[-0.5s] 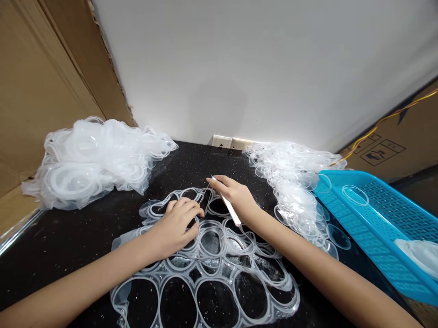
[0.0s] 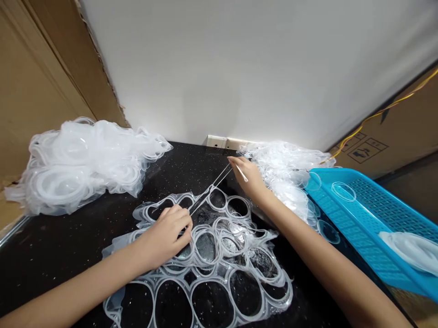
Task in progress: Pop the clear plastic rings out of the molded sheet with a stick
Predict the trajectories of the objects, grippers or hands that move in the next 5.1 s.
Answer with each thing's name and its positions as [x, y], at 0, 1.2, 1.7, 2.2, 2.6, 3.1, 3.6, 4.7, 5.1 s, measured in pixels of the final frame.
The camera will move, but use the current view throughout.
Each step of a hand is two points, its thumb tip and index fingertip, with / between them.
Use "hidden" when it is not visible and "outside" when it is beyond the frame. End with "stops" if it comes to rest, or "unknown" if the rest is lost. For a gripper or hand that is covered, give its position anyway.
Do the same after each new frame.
thin white stick: [240, 171] [252, 209] [252, 210] [257, 207] [259, 211] [258, 209] [257, 209] [249, 216] [248, 206]
left hand: [192, 225]/[188, 235] [226, 254]/[223, 227] [225, 255]/[224, 228] [228, 259]/[227, 229] [229, 257]/[228, 229] [229, 256]/[228, 230] [230, 257]/[227, 230] [227, 260]/[232, 229] [225, 247]/[223, 224]
right hand: [232, 165]/[226, 158] [228, 213]/[222, 213] [227, 214]/[220, 212] [235, 211]/[227, 215] [235, 214]/[226, 212] [234, 215]/[224, 213] [233, 215]/[224, 213] [225, 207]/[213, 198] [224, 205]/[213, 202]

